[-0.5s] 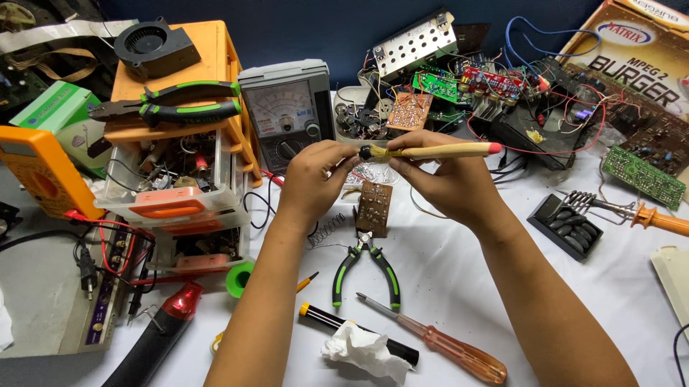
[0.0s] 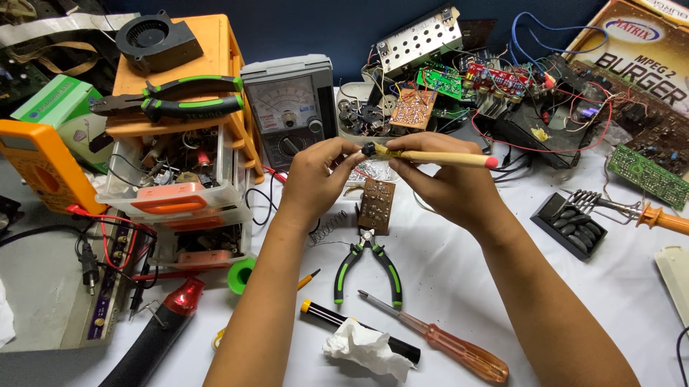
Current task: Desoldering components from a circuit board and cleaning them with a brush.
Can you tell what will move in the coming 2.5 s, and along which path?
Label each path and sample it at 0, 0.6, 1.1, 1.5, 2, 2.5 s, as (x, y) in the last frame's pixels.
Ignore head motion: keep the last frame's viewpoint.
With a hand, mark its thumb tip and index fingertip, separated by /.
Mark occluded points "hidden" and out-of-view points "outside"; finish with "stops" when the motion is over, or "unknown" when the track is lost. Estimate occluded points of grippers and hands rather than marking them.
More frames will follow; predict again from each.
wooden paintbrush with red tip: (436, 157) (434, 169) (435, 172) (448, 144) (448, 141) (438, 149)
small black electronic component: (368, 149) (362, 145) (361, 147) (363, 144) (367, 138) (364, 125)
left hand: (360, 154)/(362, 152) (355, 148)/(359, 144) (351, 142)/(359, 161) (355, 148)/(361, 143) (360, 143)/(365, 139) (347, 147)/(359, 151)
right hand: (394, 159)/(386, 145) (396, 164)/(385, 152) (392, 167)/(380, 154) (399, 154)/(394, 135) (396, 153)/(394, 132) (407, 150)/(402, 138)

